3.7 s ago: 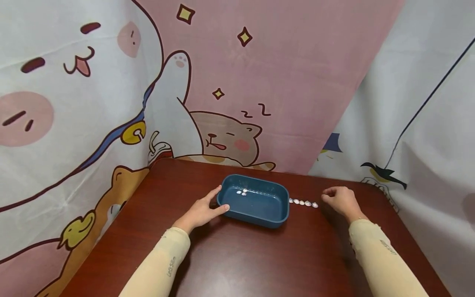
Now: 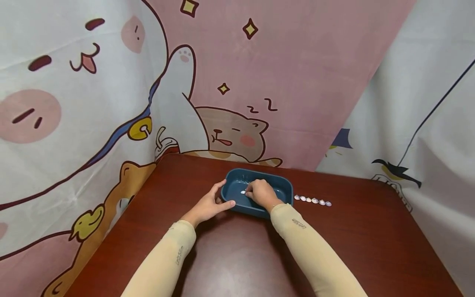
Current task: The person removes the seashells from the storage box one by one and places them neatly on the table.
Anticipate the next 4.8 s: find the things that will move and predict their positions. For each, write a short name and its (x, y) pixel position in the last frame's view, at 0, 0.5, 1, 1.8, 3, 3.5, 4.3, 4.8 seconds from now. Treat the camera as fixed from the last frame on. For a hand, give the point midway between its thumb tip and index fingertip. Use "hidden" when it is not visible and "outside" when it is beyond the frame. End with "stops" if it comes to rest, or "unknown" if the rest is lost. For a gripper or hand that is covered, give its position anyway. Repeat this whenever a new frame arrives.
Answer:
small white seashell: (248, 191) (248, 192) (271, 177) (336, 205) stops
right hand: (251, 193) (252, 194) (277, 180) (341, 205) unknown

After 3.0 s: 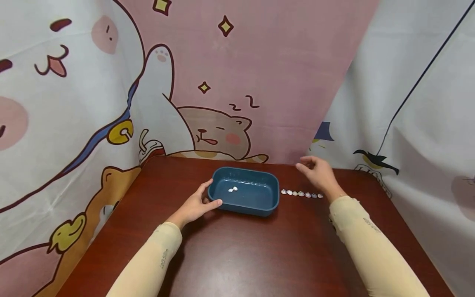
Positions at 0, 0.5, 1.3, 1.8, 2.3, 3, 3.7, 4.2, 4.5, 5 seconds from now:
small white seashell: (235, 188) (235, 188) hidden hidden (243, 181) (332, 196) (327, 197) stops

